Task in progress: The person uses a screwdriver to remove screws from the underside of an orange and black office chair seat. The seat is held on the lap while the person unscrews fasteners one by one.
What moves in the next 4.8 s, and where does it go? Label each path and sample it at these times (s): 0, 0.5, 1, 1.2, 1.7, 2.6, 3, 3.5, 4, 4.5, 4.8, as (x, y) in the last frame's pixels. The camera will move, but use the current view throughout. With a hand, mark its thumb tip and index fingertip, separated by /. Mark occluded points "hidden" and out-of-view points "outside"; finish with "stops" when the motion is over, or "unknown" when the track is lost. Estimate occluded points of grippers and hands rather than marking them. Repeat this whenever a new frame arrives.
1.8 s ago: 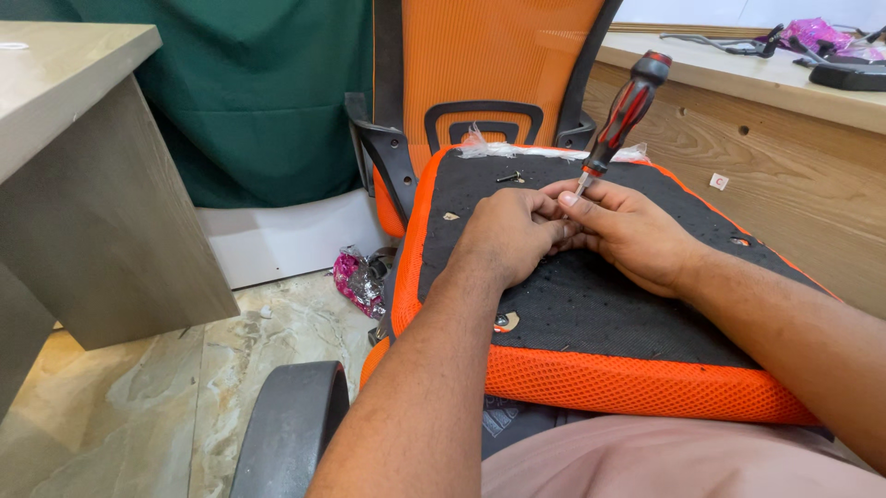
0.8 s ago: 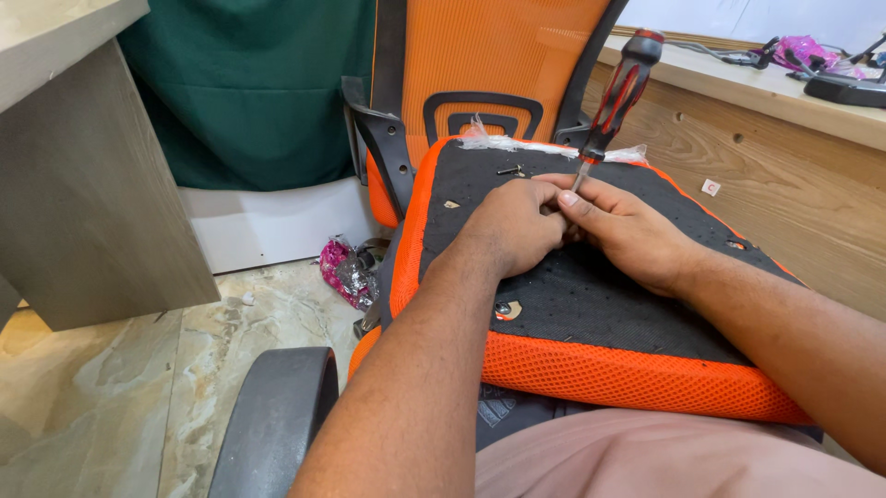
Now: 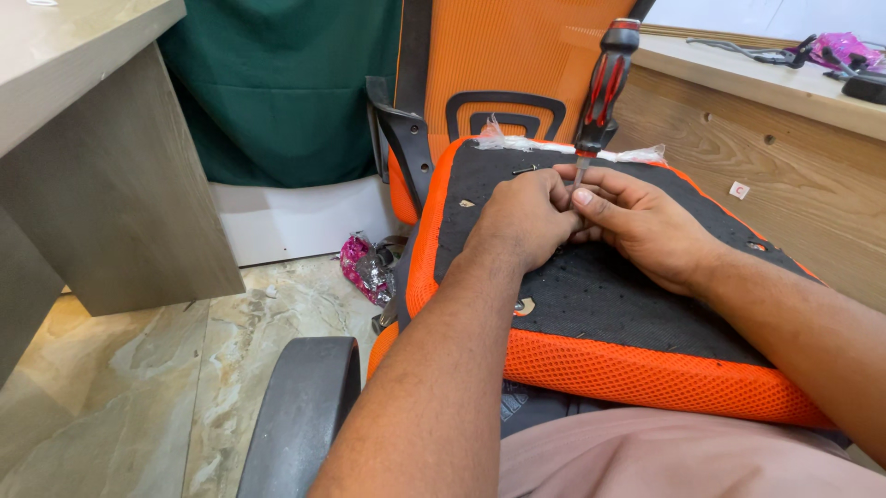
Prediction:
red and black screwdriver: (592, 129) (601, 130) (590, 126) (591, 127) (608, 127) (605, 126) (603, 120) (597, 123) (624, 128) (620, 128) (627, 130)
left hand: (582, 218)/(560, 215) (585, 210)/(578, 209) (580, 207)/(579, 215) (577, 211)/(561, 220) (585, 220)/(567, 217) (574, 209)/(581, 200) (583, 212)/(568, 207) (588, 218)/(564, 214) (589, 227)/(575, 217) (585, 225)/(573, 218) (585, 217)/(590, 211)
right hand: (581, 194)/(553, 177) (591, 182)/(558, 181) (589, 185)/(560, 184) (589, 187)/(563, 184) (591, 183)/(562, 183) (585, 192)/(567, 181) (586, 189)/(559, 180) (589, 188)/(567, 182) (592, 190)/(574, 182) (590, 189)/(564, 182) (595, 187)/(567, 182)

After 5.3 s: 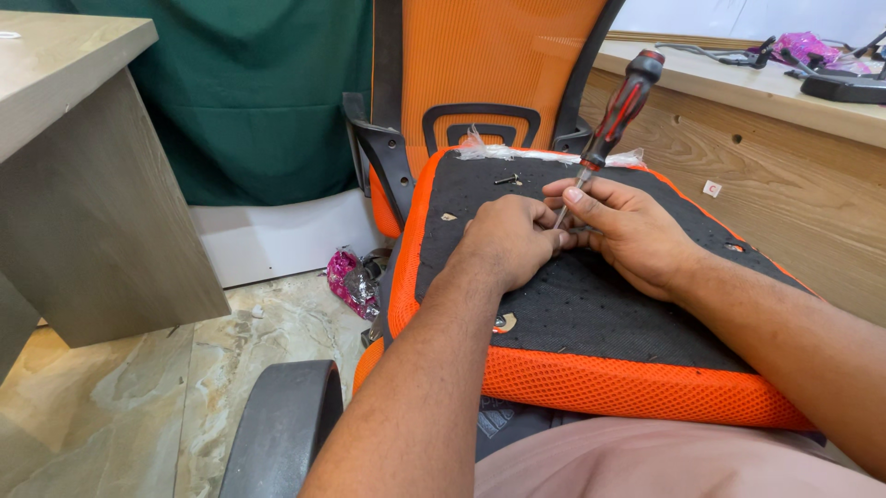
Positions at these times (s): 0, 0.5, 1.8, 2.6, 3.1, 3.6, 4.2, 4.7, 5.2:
red and black screwdriver: (602, 142) (613, 145) (502, 186) (521, 203) (524, 206) stops
left hand: (570, 244)/(555, 231) (548, 261)/(552, 253) (518, 182)/(503, 176) (520, 200)/(500, 182) (522, 205)/(504, 188) stops
right hand: (572, 191)/(545, 194) (581, 187)/(563, 206) (570, 207)/(584, 185) (542, 255)/(529, 248) (547, 260)/(540, 251) (544, 254)/(534, 245) (547, 256)/(536, 243) (548, 256)/(527, 247) (546, 260)/(539, 251)

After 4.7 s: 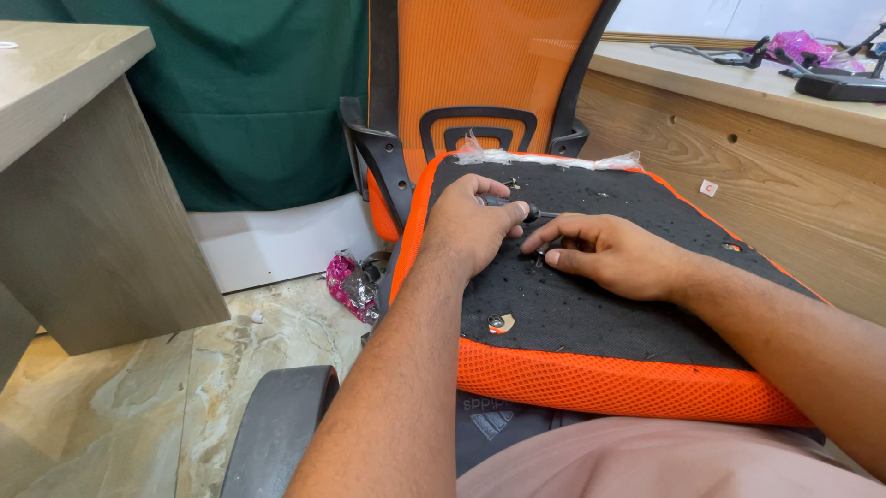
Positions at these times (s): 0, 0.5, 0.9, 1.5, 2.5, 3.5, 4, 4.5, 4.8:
orange and black seat cushion: (581, 282) (581, 282) (581, 282) (581, 282) (581, 282) (581, 282) (581, 282) (589, 272) (565, 274)
small black screw: (540, 256) (539, 256) (540, 254) (541, 253) (539, 253) (536, 253) (587, 248) (635, 242) (663, 239)
left hand: (522, 211)/(505, 196) (522, 211)/(505, 196) (522, 210)/(505, 195) (522, 211)/(504, 195) (522, 210)/(505, 195) (520, 210)/(503, 195) (520, 213)/(501, 198) (508, 221)/(490, 202) (555, 239)/(528, 197)
right hand: (544, 259)/(523, 251) (543, 263)/(535, 254) (536, 261)/(519, 255) (542, 261)/(527, 252) (539, 258)/(526, 251) (542, 258)/(527, 251) (554, 229)/(546, 233) (662, 235)/(650, 236) (655, 258)/(649, 251)

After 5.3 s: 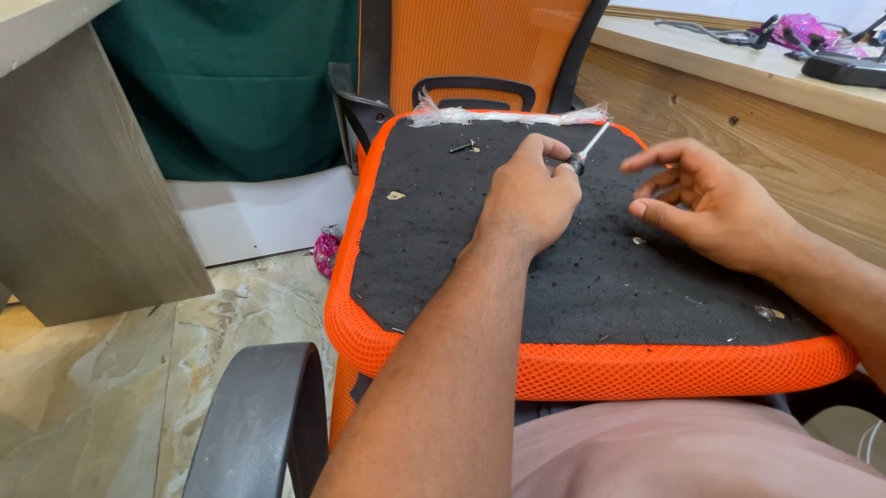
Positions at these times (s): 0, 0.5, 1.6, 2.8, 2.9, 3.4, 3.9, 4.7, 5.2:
red and black screwdriver: (576, 163) (615, 190) (702, 132) (668, 131) (662, 125) (662, 121) (667, 127) (699, 133) (694, 132)
left hand: (563, 174)/(560, 156) (618, 170)/(597, 166) (639, 245)/(629, 239) (630, 241)/(602, 224) (633, 242)/(606, 229) (638, 229)/(625, 228) (653, 222)/(645, 207) (662, 221)/(651, 203) (660, 219)/(653, 210)
right hand: (638, 212)/(628, 165) (625, 215)/(619, 190) (708, 137)/(681, 133) (637, 174)/(632, 125) (634, 174)/(630, 129) (636, 176)/(618, 180) (652, 171)/(628, 177) (644, 180)/(610, 173) (645, 183)/(608, 176)

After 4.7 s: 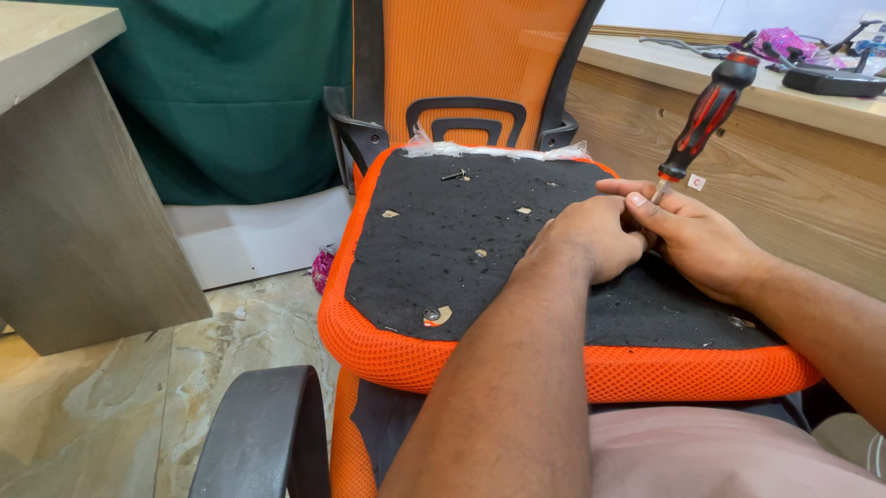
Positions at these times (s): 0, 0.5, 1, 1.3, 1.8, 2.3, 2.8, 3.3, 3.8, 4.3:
red and black screwdriver: (682, 154) (677, 153) (678, 153) (680, 156) (673, 152) (660, 152) (647, 155) (663, 152) (696, 152) (702, 151)
left hand: (652, 239)/(640, 221) (649, 237)/(642, 228) (648, 245)/(638, 230) (648, 243)/(640, 225) (649, 243)/(639, 228) (649, 239)/(636, 228) (641, 232)/(633, 234) (646, 238)/(626, 237) (633, 263)/(612, 246) (620, 224)/(596, 217)
right hand: (633, 199)/(600, 193) (633, 202)/(598, 196) (633, 198)/(597, 194) (631, 199)/(594, 193) (634, 199)/(598, 197) (636, 201)/(602, 201) (648, 192)/(619, 199) (649, 195)/(626, 195) (672, 179)/(655, 188) (678, 176)/(663, 186)

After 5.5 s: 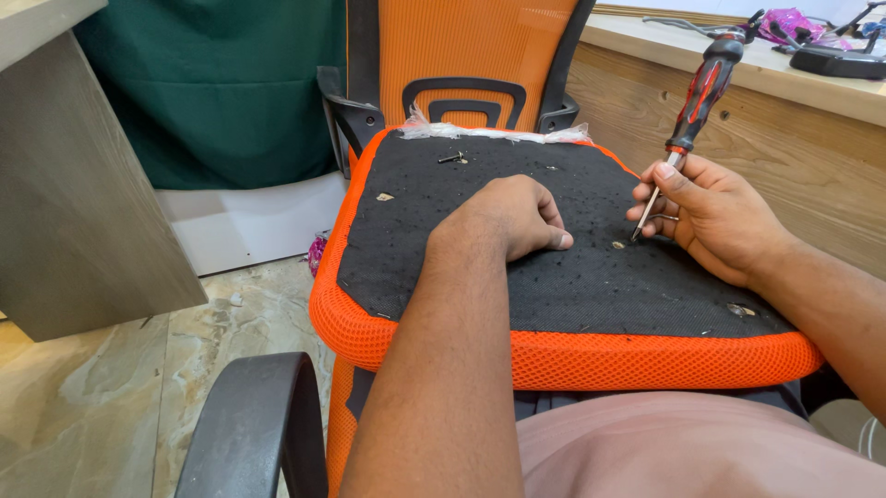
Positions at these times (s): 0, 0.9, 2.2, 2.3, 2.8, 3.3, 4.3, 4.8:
red and black screwdriver: (682, 138) (684, 138) (676, 137) (687, 134) (661, 135) (647, 134) stops
left hand: (572, 249)/(559, 237) (642, 230)/(620, 229) (624, 248)/(607, 239) (623, 248)/(608, 237) (598, 240)/(598, 228) (574, 231)/(567, 225) stops
right hand: (666, 167)/(651, 180) (666, 168)/(651, 181) (653, 175)/(638, 181) (660, 171)/(643, 172) (644, 188)/(631, 191) (632, 197)/(620, 198) (628, 202)/(625, 197) (630, 194)/(625, 194)

